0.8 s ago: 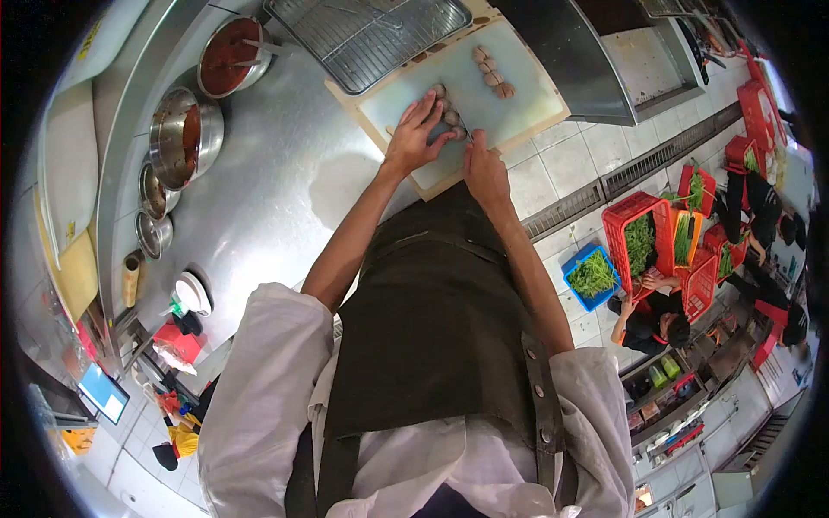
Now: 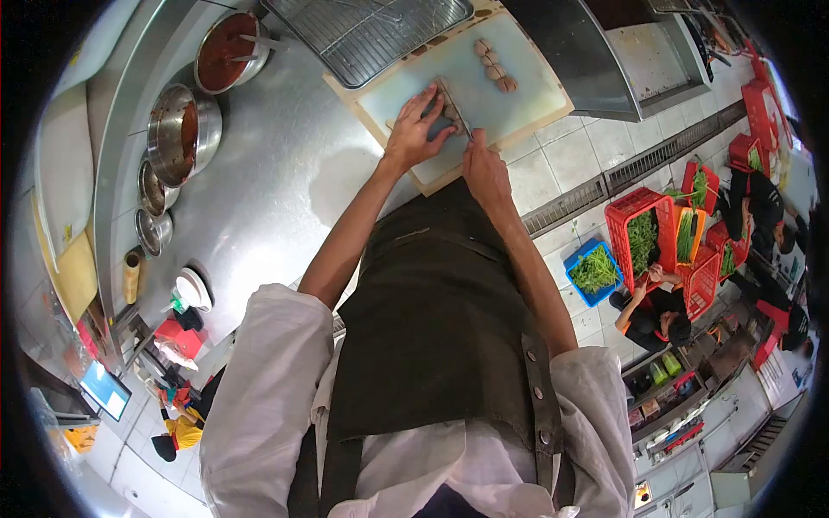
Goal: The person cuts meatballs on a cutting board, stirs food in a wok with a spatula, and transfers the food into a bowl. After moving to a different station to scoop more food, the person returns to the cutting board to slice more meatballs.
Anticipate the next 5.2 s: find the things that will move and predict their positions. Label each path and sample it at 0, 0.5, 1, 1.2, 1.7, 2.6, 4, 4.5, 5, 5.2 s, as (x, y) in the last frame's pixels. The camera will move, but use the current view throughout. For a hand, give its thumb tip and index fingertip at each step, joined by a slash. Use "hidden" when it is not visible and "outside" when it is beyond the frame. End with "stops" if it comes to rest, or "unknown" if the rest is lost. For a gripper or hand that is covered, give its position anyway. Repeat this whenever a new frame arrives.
black-handled kitchen knife: (460, 117) (456, 115) (469, 142) (483, 169) (464, 125) (463, 126) (458, 135) (461, 137) (488, 165) (469, 113)
left hand: (452, 130)/(444, 97) (450, 130)/(444, 96) (455, 129)/(445, 99) (457, 129)/(444, 96) (446, 116)/(438, 93) (444, 117)/(438, 95) (436, 101)/(431, 86) (455, 139)/(453, 129) (428, 116)/(421, 107) (407, 124)/(394, 116)
right hand: (467, 149)/(476, 139) (460, 145)/(470, 136) (473, 168)/(483, 159) (491, 203)/(499, 197) (468, 150)/(479, 149) (465, 154)/(475, 148) (466, 171)/(478, 161) (468, 168)/(476, 161) (504, 199)/(514, 191) (467, 121)/(469, 99)

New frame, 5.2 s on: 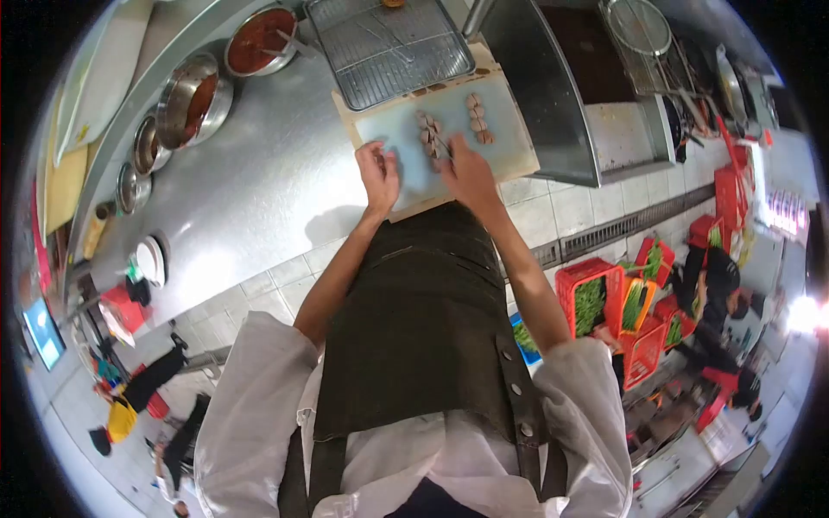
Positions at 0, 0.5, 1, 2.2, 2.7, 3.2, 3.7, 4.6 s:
black-handled kitchen knife: (447, 155) (395, 66) stops
bunch of meatball pieces: (431, 137) (430, 129) (421, 114) (392, 121) (473, 92) hidden hidden hidden
bunch of meatball pieces: (478, 119) (480, 119) (472, 118) (425, 123) (531, 70) (686, 56) (662, 63) hidden
left hand: (392, 153)/(384, 143) (464, 145)/(443, 117) (437, 115)/(429, 111) (370, 100)/(383, 108) (469, 65)/(471, 75) (676, 37)/(660, 40) (681, 35)/(669, 29) (425, 141)/(426, 120)
right hand: (444, 160)/(451, 141) (477, 126)/(475, 94) (464, 118)/(469, 116) (425, 98)/(417, 104) (558, 45)/(535, 46) (692, 41)/(685, 46) (668, 57)/(659, 50) (507, 148)/(514, 129)

